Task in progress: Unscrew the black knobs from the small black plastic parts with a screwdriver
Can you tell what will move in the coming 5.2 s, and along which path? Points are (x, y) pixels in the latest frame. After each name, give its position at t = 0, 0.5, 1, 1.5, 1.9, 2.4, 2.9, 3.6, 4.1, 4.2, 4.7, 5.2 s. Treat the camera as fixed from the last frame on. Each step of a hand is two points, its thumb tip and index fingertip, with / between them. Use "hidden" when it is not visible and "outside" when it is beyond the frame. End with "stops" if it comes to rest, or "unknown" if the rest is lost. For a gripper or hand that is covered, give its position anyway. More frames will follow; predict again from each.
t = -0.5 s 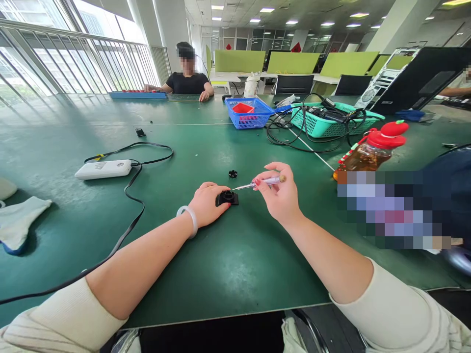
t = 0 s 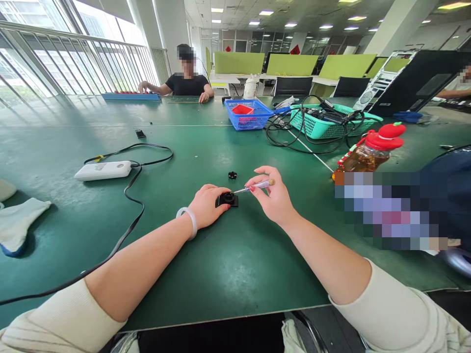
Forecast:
screwdriver with clear handle: (254, 187) (253, 185) (255, 184) (247, 189) (243, 201) (253, 185) (250, 185) (254, 175) (251, 174) (249, 176) (253, 177) (252, 181)
small black plastic housing: (227, 200) (227, 199) (227, 199) (227, 199) (224, 199) (227, 200) (227, 195) (228, 198) (223, 194) (214, 191) (220, 198) (181, 238)
left hand: (228, 205)/(230, 193) (228, 204)/(230, 193) (228, 204)/(230, 192) (228, 205)/(230, 192) (230, 206)/(230, 195) (229, 205)/(230, 193) (229, 199)/(231, 187) (218, 191)/(220, 187) (220, 196)/(227, 194) (215, 194)/(219, 189) (226, 200)/(228, 196) (187, 237)/(195, 234)
right hand: (250, 186)/(255, 173) (252, 184)/(255, 169) (252, 181)/(256, 170) (243, 193)/(243, 184) (241, 204)/(234, 197) (253, 180)/(255, 172) (247, 185)/(245, 184) (254, 177)/(254, 176) (250, 175)/(253, 174) (248, 177)/(252, 175) (258, 173)/(260, 172) (256, 176)/(258, 174)

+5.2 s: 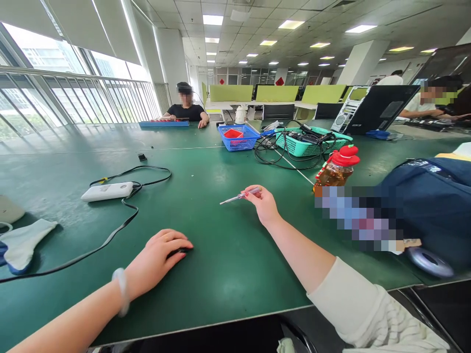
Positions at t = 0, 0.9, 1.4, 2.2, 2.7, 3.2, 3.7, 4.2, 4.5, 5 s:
screwdriver with clear handle: (241, 196) (242, 200) (239, 201) (240, 203) (240, 203) (239, 204) (239, 203) (238, 204) (239, 203) (234, 205)
small black plastic housing: (179, 251) (93, 246) (90, 248) (86, 251) (84, 253) (88, 251) (92, 248) (148, 270) (213, 238) (214, 212)
left hand: (184, 250)/(192, 247) (82, 249)/(84, 239) (72, 253)/(68, 248) unknown
right hand: (243, 192)/(246, 191) (242, 196)/(246, 193) (242, 196)/(246, 194) (242, 196)/(245, 194) (241, 196)/(244, 195) (241, 197)/(244, 195) (241, 197)/(244, 195) (239, 198)/(243, 196) (241, 197)/(244, 195) (234, 205)/(234, 204)

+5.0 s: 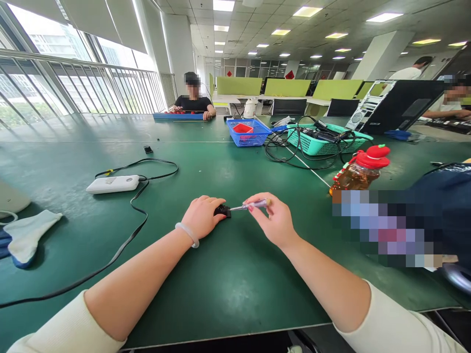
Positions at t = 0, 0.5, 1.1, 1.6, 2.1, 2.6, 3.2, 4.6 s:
screwdriver with clear handle: (249, 206) (241, 219) (232, 233) (225, 237) (233, 230) (239, 221) (238, 222) (237, 227)
right hand: (248, 206)/(248, 204) (238, 221)/(233, 220) (233, 231)/(223, 233) (228, 237)/(217, 241) (235, 230)/(225, 234) (236, 221)/(230, 222) (234, 222)/(228, 222) (238, 227)/(228, 228)

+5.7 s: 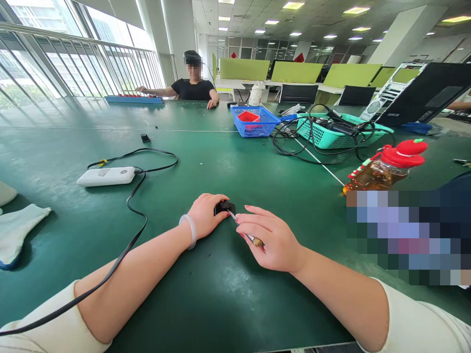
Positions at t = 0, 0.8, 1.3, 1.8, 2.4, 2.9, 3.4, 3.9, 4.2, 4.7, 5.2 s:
screwdriver with clear handle: (247, 231) (250, 228) (257, 208) (260, 199) stops
left hand: (226, 212)/(229, 202) (228, 212)/(230, 201) (228, 212)/(230, 202) (228, 212)/(230, 202) (233, 220)/(237, 207) stops
right hand: (249, 232)/(237, 235) (250, 230)/(238, 232) (255, 209)/(252, 209) (263, 191)/(264, 194) (262, 191)/(266, 193) (265, 189)/(270, 192) (265, 191)/(267, 193) (263, 197)/(264, 198) (267, 195)/(269, 195) (265, 198)/(266, 196) (265, 192)/(268, 193)

